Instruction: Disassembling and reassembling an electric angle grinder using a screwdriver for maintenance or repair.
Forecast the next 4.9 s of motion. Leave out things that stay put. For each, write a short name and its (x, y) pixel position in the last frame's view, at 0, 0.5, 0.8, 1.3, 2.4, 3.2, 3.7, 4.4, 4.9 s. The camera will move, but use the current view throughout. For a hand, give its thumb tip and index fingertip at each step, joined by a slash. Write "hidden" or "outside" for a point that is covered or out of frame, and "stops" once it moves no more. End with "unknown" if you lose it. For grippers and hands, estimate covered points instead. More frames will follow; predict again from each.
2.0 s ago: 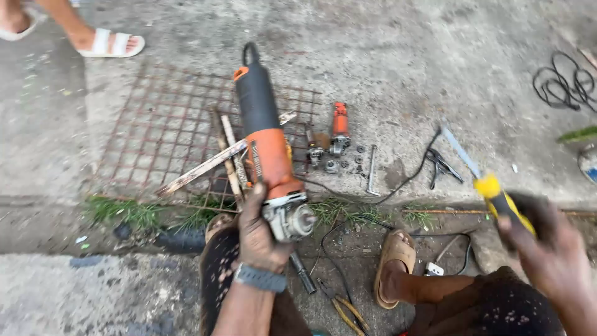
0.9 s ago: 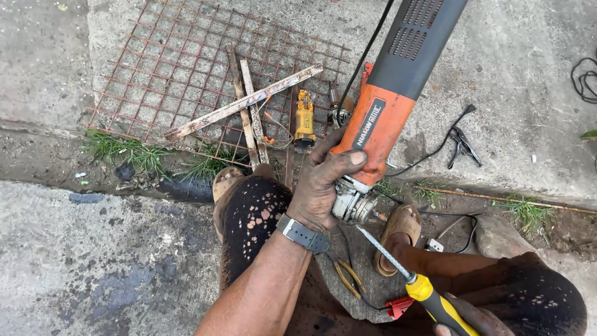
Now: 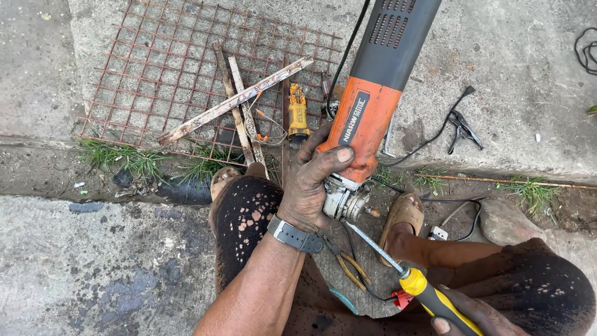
large orange and grey angle grinder: (374, 95) (378, 100) (379, 100) (383, 101) (386, 101) (380, 97) (371, 95) (370, 94) (383, 98)
yellow and black screwdriver: (412, 280) (414, 282) (421, 277) (425, 279) (427, 272) (414, 274) (423, 268) (435, 272) (435, 274)
left hand: (342, 159)/(335, 123) (346, 163)/(339, 126) (347, 165)/(343, 126) (353, 165)/(346, 126) (356, 164)/(347, 124) (349, 161)/(343, 127) (344, 158)/(335, 127) (343, 158)/(336, 127) (355, 162)/(344, 127)
right hand: (440, 325)/(440, 294) (446, 322)/(448, 298) (457, 316)/(459, 293) (458, 325)/(464, 293) (451, 313)/(474, 290) (430, 298)/(443, 273) (451, 301)/(460, 277) (471, 314)/(477, 281) (477, 314)/(477, 281)

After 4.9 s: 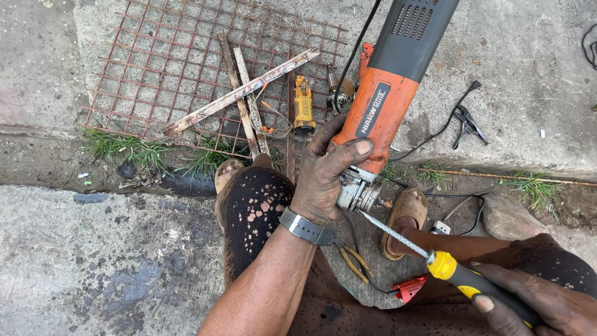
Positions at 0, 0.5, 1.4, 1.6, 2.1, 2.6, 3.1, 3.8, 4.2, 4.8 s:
large orange and grey angle grinder: (392, 85) (396, 89) (405, 92) (407, 93) (444, 130) (437, 165) (429, 150) stops
yellow and black screwdriver: (441, 265) (446, 262) (447, 264) (447, 263) (440, 276) (418, 286) (414, 286) stops
left hand: (362, 151)/(351, 115) (368, 157)/(359, 114) (373, 160)/(364, 120) (373, 160)/(364, 121) (408, 176)/(390, 146) (414, 196)/(394, 166) (408, 184)/(381, 163) (404, 182)/(380, 163) stops
right hand: (483, 305)/(484, 273) (484, 303)/(491, 263) (486, 303)/(493, 266) (485, 303)/(491, 266) (467, 320)/(474, 280) (436, 324)/(442, 294) (429, 324)/(441, 298) (429, 321)/(437, 297) (436, 318)/(435, 298) (436, 321)/(432, 302)

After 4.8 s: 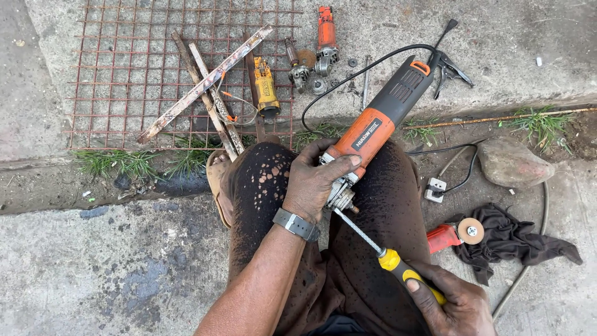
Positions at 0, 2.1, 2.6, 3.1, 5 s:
yellow and black screwdriver: (389, 259) (338, 183) (345, 198) (331, 184) (342, 181)
right hand: (413, 290)/(410, 272) (361, 199)/(359, 190) (363, 212)/(362, 202) (353, 200)/(346, 190) (303, 244)/(303, 244)

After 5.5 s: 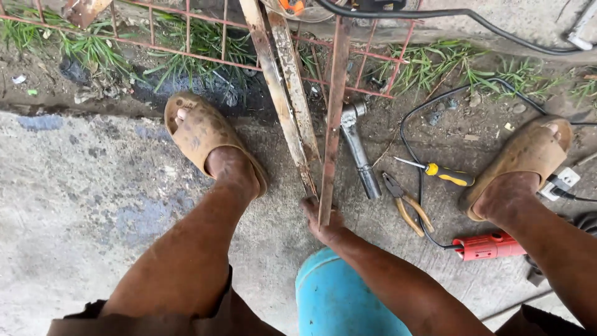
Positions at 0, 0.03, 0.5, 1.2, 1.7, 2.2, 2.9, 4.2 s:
right hand: (314, 222)/(304, 208) (312, 222)/(301, 208) (387, 221)/(386, 215) outside outside outside outside outside

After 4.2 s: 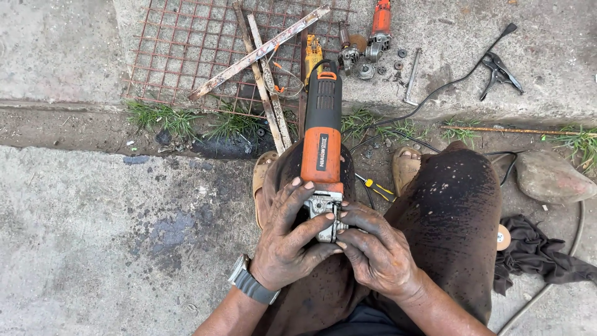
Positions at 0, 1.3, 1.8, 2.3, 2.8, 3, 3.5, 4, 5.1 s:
large orange and grey angle grinder: (323, 149) (281, 166) (299, 163) (321, 160) (368, 172) (372, 172) (368, 174) (339, 160) (351, 164)
yellow and black screwdriver: (371, 184) (371, 184) (366, 183) (441, 120) (496, 169) (507, 156) (552, 182) (451, 287) (433, 277)
left hand: (340, 247)/(335, 221) (285, 246)/(266, 218) unknown
right hand: (335, 244)/(340, 238) (355, 178)/(348, 177) (377, 188)/(376, 189) (460, 136)/(444, 127) (517, 204)/(514, 172) (518, 189)/(509, 167) (549, 220)/(544, 209) (473, 321)/(485, 283) (466, 308)/(463, 271)

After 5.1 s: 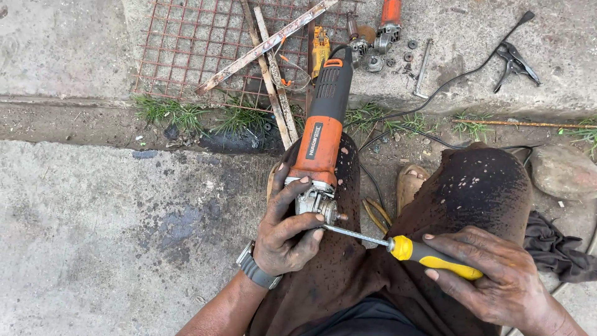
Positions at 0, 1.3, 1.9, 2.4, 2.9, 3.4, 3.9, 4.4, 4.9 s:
large orange and grey angle grinder: (323, 137) hidden hidden (303, 131) (318, 122) (317, 126) (322, 124) (325, 125) (327, 126)
yellow and black screwdriver: (402, 247) (558, 178) (548, 206) (501, 274) outside (413, 244) (408, 236) (411, 231) (414, 226)
right hand: (432, 276)/(430, 240) (547, 186)/(554, 191) (547, 224)/(540, 209) (520, 301)/(513, 281) (585, 314)/outside (437, 274)/(448, 240) (437, 262)/(445, 234) (452, 247)/(447, 228) (456, 249)/(460, 214)

